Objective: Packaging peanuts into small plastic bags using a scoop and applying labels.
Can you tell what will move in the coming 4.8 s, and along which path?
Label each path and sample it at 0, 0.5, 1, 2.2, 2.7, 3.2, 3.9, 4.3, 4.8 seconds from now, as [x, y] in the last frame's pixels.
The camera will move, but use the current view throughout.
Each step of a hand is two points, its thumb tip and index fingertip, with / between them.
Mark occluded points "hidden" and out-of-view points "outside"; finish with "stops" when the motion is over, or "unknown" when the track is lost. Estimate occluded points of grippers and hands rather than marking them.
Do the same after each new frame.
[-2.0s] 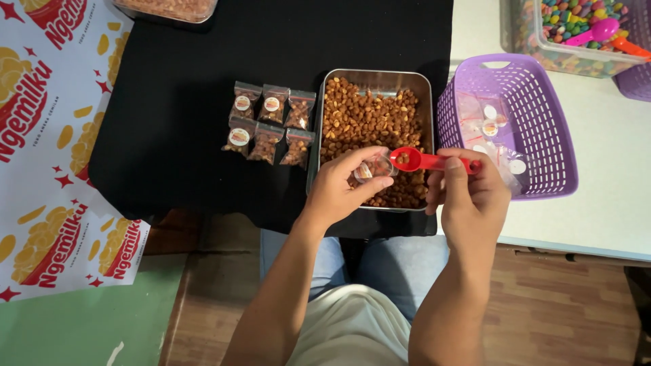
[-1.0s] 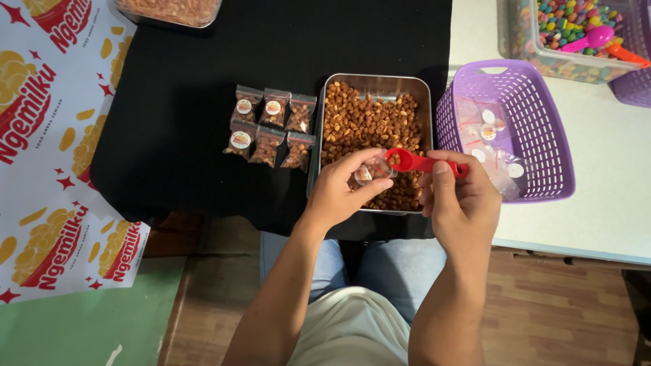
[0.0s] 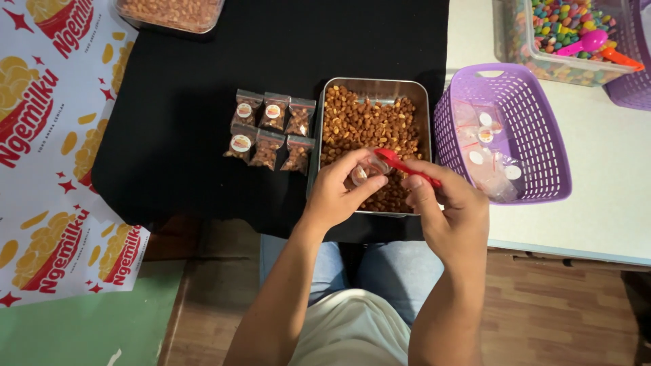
red plastic scoop: [401, 166] [401, 170] [436, 171] [418, 168] [420, 136] [417, 158] [432, 162] [421, 164] [411, 163]
small clear labeled bag of peanuts: [366, 171] [365, 172] [353, 168] [359, 168] [364, 167] [355, 164] [365, 171] stops
left hand: [387, 180]/[378, 154] [384, 184]/[377, 152] [378, 170]/[371, 142] [361, 182]/[372, 153] [380, 171]/[375, 156] [381, 176]/[369, 148] [387, 184]/[378, 153] stops
right hand: [418, 176]/[409, 161] [419, 178]/[411, 164] [452, 177]/[447, 167] [433, 173]/[425, 165] [424, 143]/[415, 135] [432, 156]/[419, 155] [461, 164]/[445, 156] [450, 167]/[433, 159] [433, 168]/[420, 159]

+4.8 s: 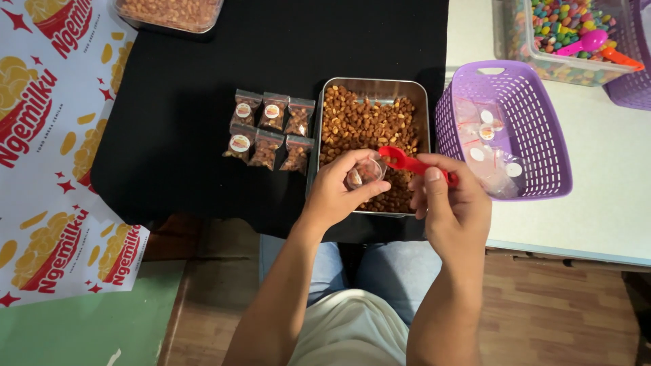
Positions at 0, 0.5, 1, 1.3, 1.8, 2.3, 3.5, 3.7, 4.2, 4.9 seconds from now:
red plastic scoop: [411, 164] [399, 165] [443, 163] [431, 162] [405, 161] [414, 163] [406, 171] [411, 169] [419, 162] [438, 158]
left hand: [389, 189]/[376, 156] [392, 189]/[374, 154] [384, 179]/[373, 148] [381, 173]/[371, 147] [383, 172]/[374, 147] [381, 172]/[373, 144] [381, 173]/[373, 144] [381, 174]/[372, 146] stops
right hand: [433, 169]/[419, 160] [417, 175]/[405, 161] [467, 171]/[453, 161] [444, 171]/[437, 160] [417, 166]/[403, 161] [434, 172]/[419, 161] [426, 177]/[409, 169] [435, 176]/[422, 165] [447, 175]/[430, 159] [458, 172]/[449, 157]

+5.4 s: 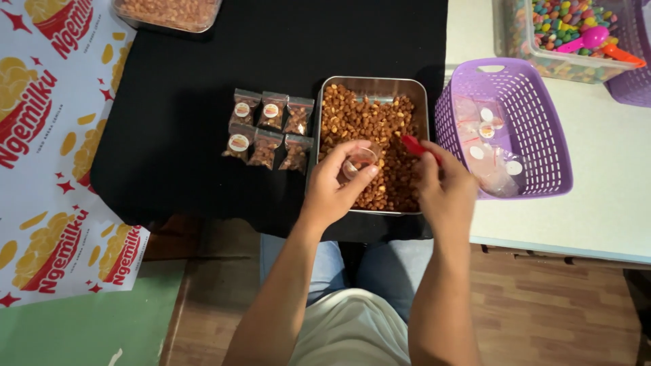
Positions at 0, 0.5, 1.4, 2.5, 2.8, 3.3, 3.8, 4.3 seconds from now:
red plastic scoop: [418, 148] [395, 154] [411, 148] [404, 133] [401, 139] [407, 142] [423, 162] [411, 171]
small clear labeled bag of peanuts: [358, 164] [348, 160] [348, 160] [351, 162] [351, 162] [353, 166] [367, 175] [372, 178]
left hand: [375, 167]/[367, 143] [362, 163]/[356, 140] [364, 162]/[358, 141] [366, 164]/[360, 144] [366, 164]/[361, 144] [368, 169]/[362, 147] [386, 189]/[378, 155] [388, 191]/[380, 157]
right hand: [423, 156]/[417, 144] [404, 158]/[393, 151] [430, 150]/[415, 145] [419, 135]/[407, 127] [418, 141]/[403, 136] [431, 143]/[416, 138] [458, 166]/[440, 155] [440, 173]/[422, 163]

